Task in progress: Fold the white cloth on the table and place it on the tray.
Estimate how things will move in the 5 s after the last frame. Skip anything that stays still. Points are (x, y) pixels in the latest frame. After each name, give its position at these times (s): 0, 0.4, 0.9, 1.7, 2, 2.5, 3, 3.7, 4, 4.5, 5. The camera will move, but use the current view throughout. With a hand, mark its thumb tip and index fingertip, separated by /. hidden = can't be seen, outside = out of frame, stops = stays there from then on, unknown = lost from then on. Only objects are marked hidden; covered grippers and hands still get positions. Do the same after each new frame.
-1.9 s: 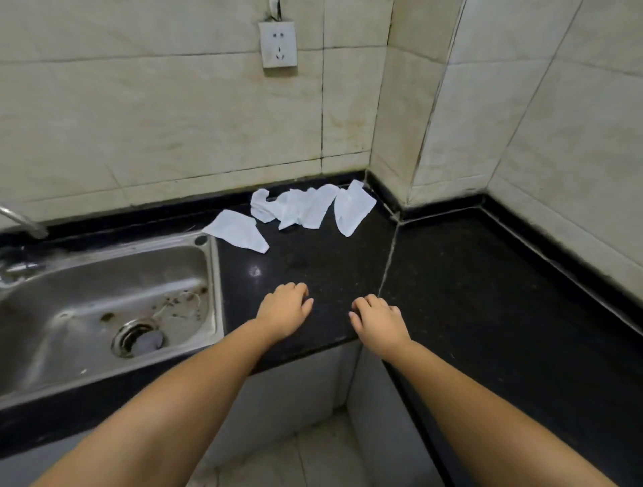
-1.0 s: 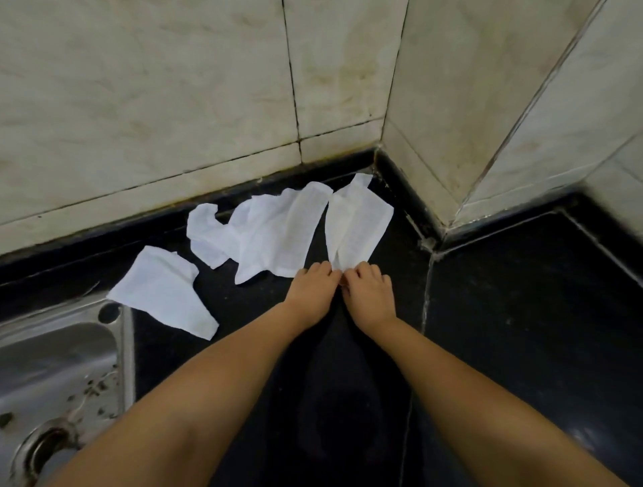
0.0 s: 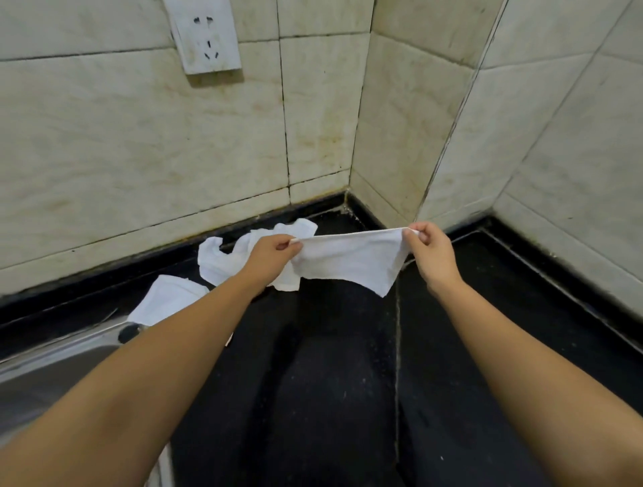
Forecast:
white cloth: (351, 257) (339, 348) (338, 330) (329, 337) (345, 332) (376, 321) (375, 328) (380, 310) (421, 317) outside hidden
left hand: (300, 242)/(301, 255) (293, 357)/(287, 362) (292, 313)/(286, 320) (287, 347)/(276, 345) (305, 331)/(304, 328) (381, 347)/(386, 340) (355, 310)/(340, 305) (360, 306)/(358, 301) (404, 308)/(405, 301) outside unknown
right hand: (406, 229)/(404, 236) (388, 343)/(391, 349) (384, 307)/(383, 311) (301, 309)/(294, 303) (326, 301)/(320, 298) (400, 315)/(390, 310) (393, 315)/(404, 313) (396, 313)/(396, 312) (438, 319)/(432, 308) outside unknown

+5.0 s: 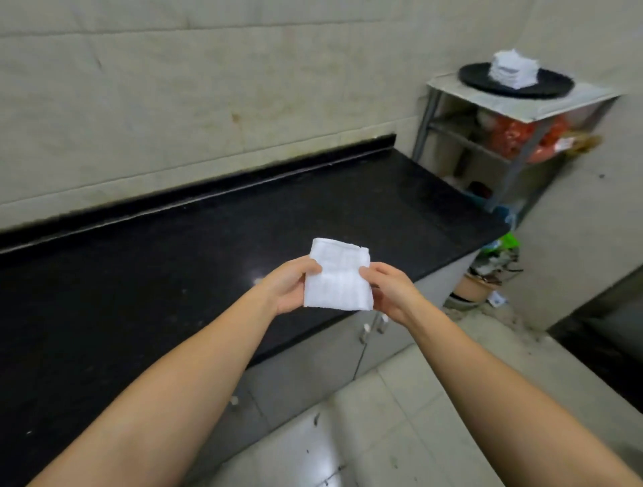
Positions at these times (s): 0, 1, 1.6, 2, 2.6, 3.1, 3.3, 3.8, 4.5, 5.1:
white cloth: (339, 275) (562, 109) (538, 40) (519, 53) (527, 53) hidden hidden hidden hidden hidden
left hand: (321, 274)/(337, 261) (541, 104)/(545, 98) (520, 39)/(522, 40) (498, 55)/(502, 54) (501, 44)/(500, 49) (450, 140)/(439, 143) (427, 233)/(406, 235) (322, 384)/(295, 401) outside outside
right hand: (359, 272)/(355, 271) (578, 104)/(581, 102) (539, 36)/(540, 39) (515, 53)/(521, 54) (530, 28)/(524, 34) (451, 131)/(434, 125) (428, 212)/(407, 205) (319, 340)/(296, 342) outside outside

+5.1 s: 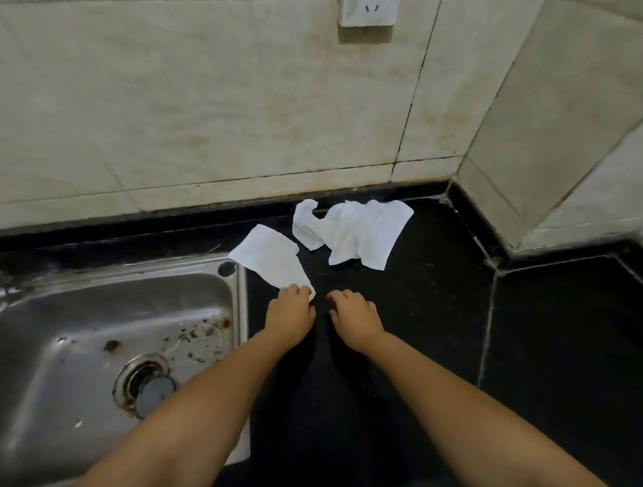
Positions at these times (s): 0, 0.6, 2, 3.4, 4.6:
white cloth: (271, 258) (270, 254) (393, 240) (392, 329) (390, 333)
left hand: (314, 302)/(308, 288) (311, 283)/(310, 287) (366, 185)/(374, 187) (341, 288)/(344, 293) (333, 312)/(335, 307)
right hand: (330, 308)/(328, 294) (316, 286)/(315, 285) (448, 251)/(448, 254) (451, 315)/(450, 322) (339, 356)/(344, 353)

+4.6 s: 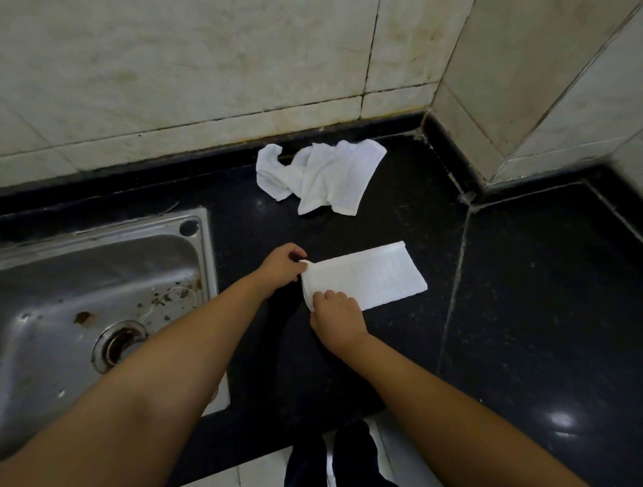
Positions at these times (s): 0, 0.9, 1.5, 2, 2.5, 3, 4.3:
white cloth: (364, 278) (391, 279) (386, 273) (401, 258) (500, 337) outside hidden
left hand: (304, 263)/(307, 258) (400, 241)/(395, 241) (374, 260)/(349, 264) (376, 248)/(373, 251) (469, 309)/(471, 304) outside unknown
right hand: (313, 305)/(318, 302) (427, 282)/(428, 289) (407, 258)/(416, 255) (424, 253)/(421, 249) (541, 354)/(537, 347) outside unknown

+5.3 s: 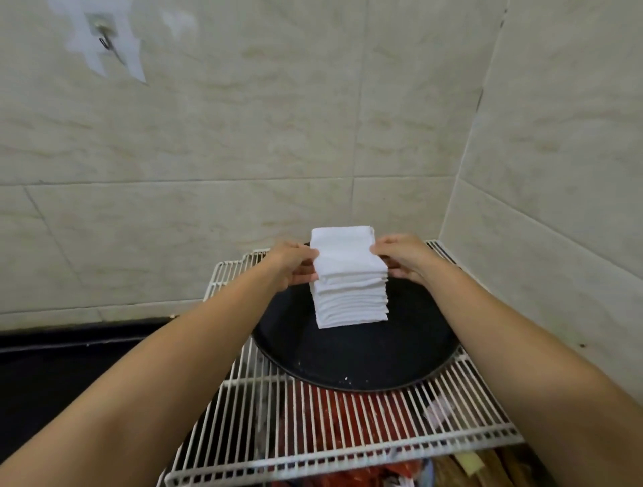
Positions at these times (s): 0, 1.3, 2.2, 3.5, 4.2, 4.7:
right hand: (371, 251)/(372, 249) outside unknown

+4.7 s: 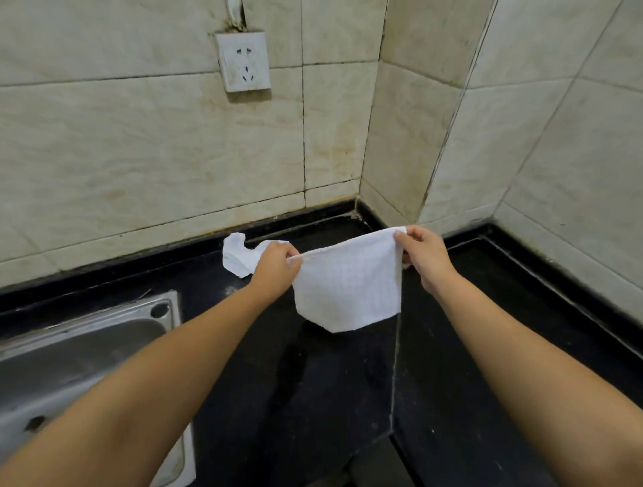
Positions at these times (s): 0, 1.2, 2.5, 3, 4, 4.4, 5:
white cloth: (349, 281) (330, 320) (330, 320) (344, 317) (341, 321) (339, 320) (384, 316)
left hand: (294, 256)/(298, 264) (287, 302)/(285, 308) (295, 316)/(303, 317) (342, 290)/(337, 293) (318, 321)/(313, 331) (315, 322)/(314, 324) (356, 307)/(358, 302)
right hand: (396, 231)/(390, 237) (369, 296)/(372, 300) (322, 346)/(321, 346) (372, 317)/(372, 320) (354, 313)/(358, 313) (348, 314)/(354, 315) (404, 319)/(405, 315)

